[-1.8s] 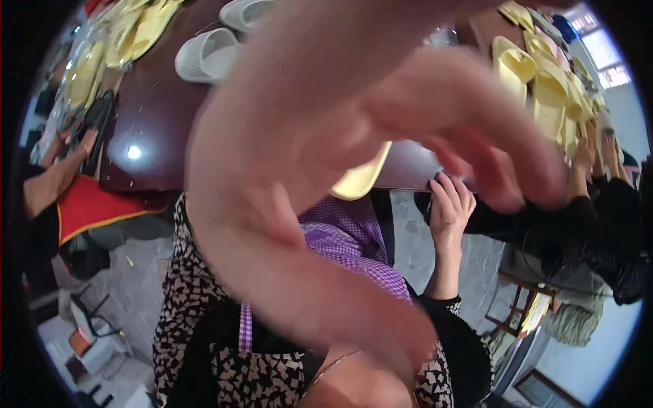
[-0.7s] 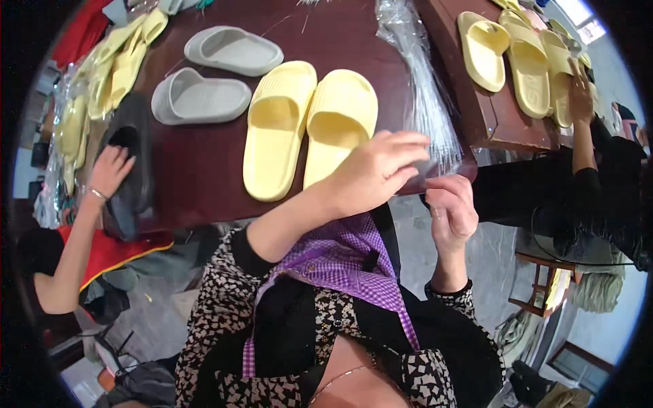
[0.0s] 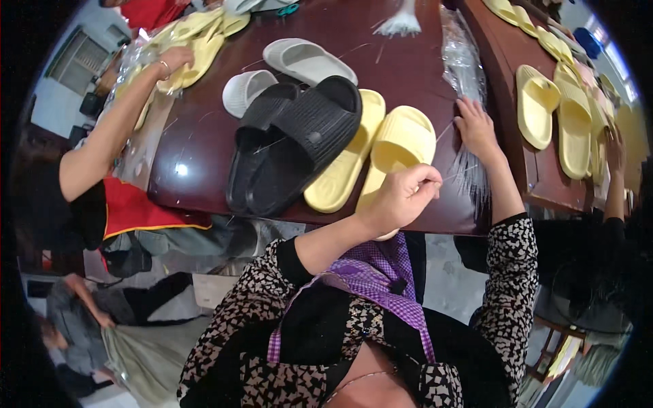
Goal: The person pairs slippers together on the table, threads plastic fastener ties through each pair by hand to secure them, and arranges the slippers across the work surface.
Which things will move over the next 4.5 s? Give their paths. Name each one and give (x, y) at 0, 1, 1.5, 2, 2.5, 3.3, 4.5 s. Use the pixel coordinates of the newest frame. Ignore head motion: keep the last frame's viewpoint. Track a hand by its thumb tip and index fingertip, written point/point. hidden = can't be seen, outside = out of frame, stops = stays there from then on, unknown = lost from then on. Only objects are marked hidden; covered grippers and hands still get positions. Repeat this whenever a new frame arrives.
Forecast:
pair of black slippers: (289, 146) (277, 155) (289, 165) (291, 178) (279, 183) (330, 66) (502, 29)
bag of plastic fastener ties: (466, 102) (399, 60) stops
thin plastic fastener tie: (441, 143) (223, 166) (224, 166) (231, 168) (242, 240) (215, 147) (339, 148)
left hand: (432, 188)/(437, 185) (227, 184)/(231, 186) (230, 185)/(233, 185) (236, 188)/(238, 187) (252, 251)/(258, 252) (228, 168)/(231, 166) (322, 150)/(325, 146)
right hand: (457, 120)/(459, 101) (311, 92)/(314, 82) (291, 108)/(298, 101) (293, 134)/(300, 103) (293, 126)/(304, 110) (382, 39)/(397, 32) (364, 111)/(361, 123)

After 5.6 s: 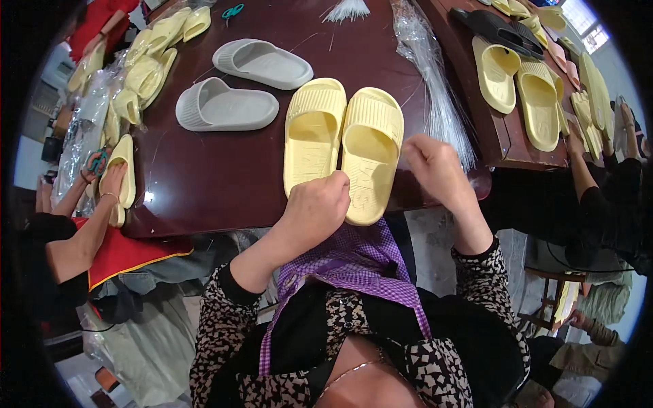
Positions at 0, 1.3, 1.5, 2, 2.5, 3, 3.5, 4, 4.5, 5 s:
yellow slipper: (312, 138) (312, 138) (312, 138) (312, 138) (312, 138) (312, 138) (312, 138) (325, 180) (326, 175) (321, 193)
thin plastic fastener tie: (372, 173) (373, 155) (371, 154) (394, 87) (380, 82) (351, 70) (349, 69) (320, 85) (314, 85) (335, 62)
left hand: (347, 189)/(345, 187) (351, 191)/(351, 190) (352, 188)/(352, 187) (359, 188)/(358, 191) (327, 174)/(324, 172) (340, 182)/(339, 176) (320, 149)/(322, 144) (336, 149)/(337, 144) (341, 149)/(341, 143) (319, 156)/(321, 142)
right hand: (406, 149)/(407, 145) (430, 83)/(439, 88) (436, 92)/(449, 95) (397, 90)/(400, 89) (389, 87)/(388, 85) (360, 76)/(357, 73) (354, 76)/(351, 76) (318, 84)/(317, 87) (312, 86)/(310, 92) (339, 70)/(330, 75)

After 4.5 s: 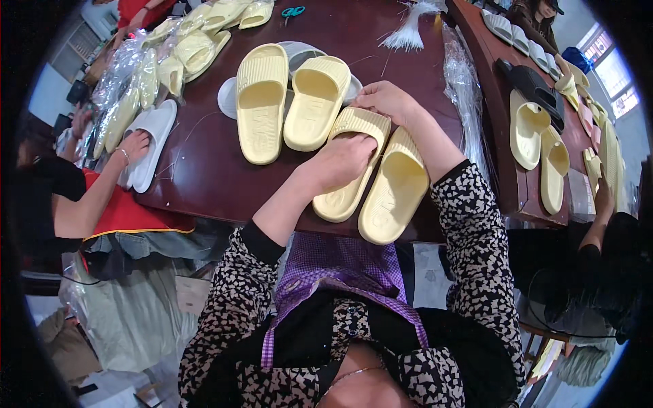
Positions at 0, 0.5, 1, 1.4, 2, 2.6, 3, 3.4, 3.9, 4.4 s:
yellow slipper: (352, 168) (345, 178) (344, 175) (344, 175) (344, 175) (344, 175) (340, 186) stops
yellow slipper: (395, 186) (395, 186) (395, 186) (395, 186) (395, 186) (395, 186) (394, 197) stops
thin plastic fastener tie: (357, 99) (377, 81) (382, 82) (379, 92) (376, 100) (373, 109) (372, 117) (374, 123) (379, 118) (380, 114)
left hand: (368, 155)/(370, 150) (350, 151)/(354, 140) (363, 101)/(366, 102) (369, 98)/(373, 98) (367, 95)/(368, 104) (364, 105)/(363, 113) (359, 114)/(359, 123) (363, 121)/(363, 129) (370, 123)/(375, 125) (372, 114)/(375, 115)
right hand: (355, 101)/(352, 106) (379, 89)/(372, 92) (381, 90)/(375, 89) (383, 103)/(381, 102) (383, 109)/(382, 110) (380, 116)/(377, 113) (380, 125)/(376, 120) (384, 128)/(380, 122) (392, 126)/(388, 117) (391, 120)/(388, 113)

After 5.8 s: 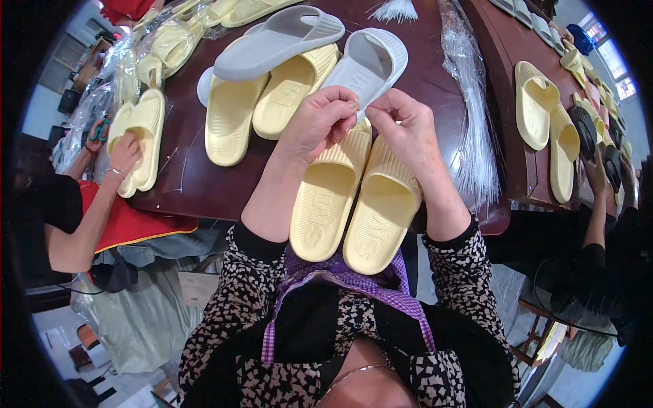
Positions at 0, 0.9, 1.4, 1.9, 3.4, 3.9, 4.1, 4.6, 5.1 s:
yellow slipper: (326, 191) (332, 180) (338, 186) (360, 197) (540, 72) (501, 33) (501, 33) (501, 33) hidden
yellow slipper: (383, 204) (387, 195) (401, 171) (418, 182) (565, 66) (558, 59) (558, 59) hidden hidden
pair of yellow slippers: (138, 143) (138, 143) (138, 143) (138, 143) (138, 143) (265, 38) (253, 42) (248, 7) (536, 108)
yellow slipper: (231, 117) (231, 117) (231, 117) (231, 117) (238, 111) (243, 107) (238, 109) (242, 107) (248, 106)
left hand: (352, 105)/(356, 105) (339, 114)/(342, 105) (316, 165)/(315, 149) (282, 130)/(278, 120) (283, 99)/(271, 102) (289, 99)/(278, 101) (291, 101)/(282, 102) (295, 101)/(286, 102) (287, 98)/(276, 103)
right hand: (371, 111)/(372, 113) (416, 131)/(413, 120) (367, 186)/(366, 154) (395, 176)/(400, 156) (561, 78)/(564, 62) (312, 8)/outside (282, 22)/(254, 21) outside (556, 101)/(547, 87)

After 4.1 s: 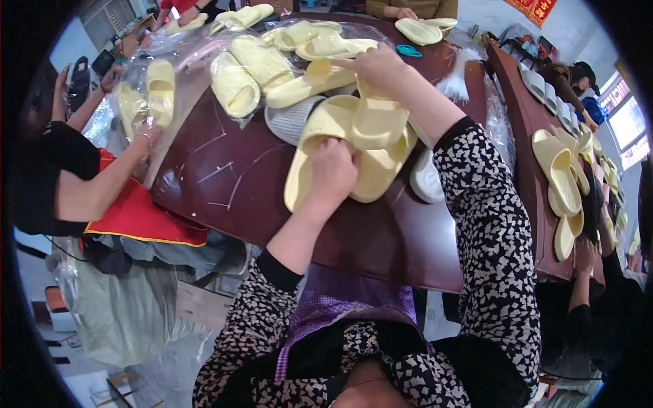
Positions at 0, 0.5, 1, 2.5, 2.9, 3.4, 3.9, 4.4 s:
pair of yellow slippers: (362, 94) (415, 77) (546, 195) (567, 191) (567, 191) (567, 191) hidden hidden
pair of light grey slippers: (426, 175) (426, 175) (426, 175) (441, 128) (448, 132) (516, 134) (565, 162) (560, 160)
yellow slipper: (318, 148) (324, 148) (321, 146) (339, 164) (345, 166) (314, 138) (314, 140) (303, 160)
left hand: (358, 154)/(348, 152) (362, 155)/(352, 153) (354, 150)/(342, 151) (373, 179)/(364, 165) (378, 180)/(372, 166) (340, 154)/(330, 147) (325, 153)/(318, 139) (351, 183)/(355, 169)
right hand: (366, 76)/(340, 64) (440, 58)/(429, 47) (561, 189)/(556, 177) (422, 101)/(433, 101) (440, 103)/(445, 102) (519, 130)/(521, 124) (572, 151)/(574, 147) (549, 189)/(552, 177)

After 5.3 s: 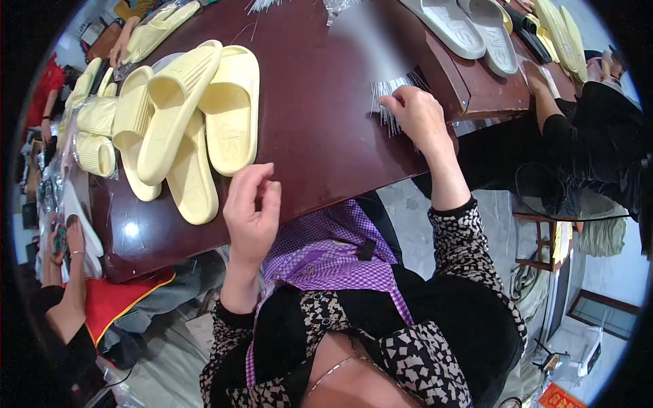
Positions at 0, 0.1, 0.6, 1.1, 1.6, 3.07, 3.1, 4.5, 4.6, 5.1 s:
yellow slipper: (135, 131) (135, 131) (135, 131) (135, 131) (135, 131) (135, 131) (135, 131) (135, 131) (135, 131) (147, 138)
bag of plastic fastener ties: (391, 87) (391, 87) (391, 87) (391, 87) (369, 55) (331, 49) (329, 44) (253, 54) stops
thin plastic fastener tie: hidden hidden hidden hidden (380, 116) (298, 170) (302, 169) (137, 187) (135, 178) hidden
left hand: (272, 183)/(268, 167) (283, 186)/(280, 168) (314, 183)/(312, 165) (361, 126)/(361, 109) (368, 111)/(373, 105) (283, 175)/(288, 170) (287, 177)/(293, 172) (157, 199)/(160, 186) (153, 195)/(154, 180) (132, 143)/(118, 139)
right hand: (390, 101)/(397, 101) (388, 100)/(396, 101) (391, 96)/(395, 96) (392, 113)/(393, 103) (383, 122)/(384, 112) (345, 38)/(331, 18) (337, 37)/(324, 17) (212, 194)/(197, 184) (218, 198)/(209, 198) (197, 66)/(208, 53)

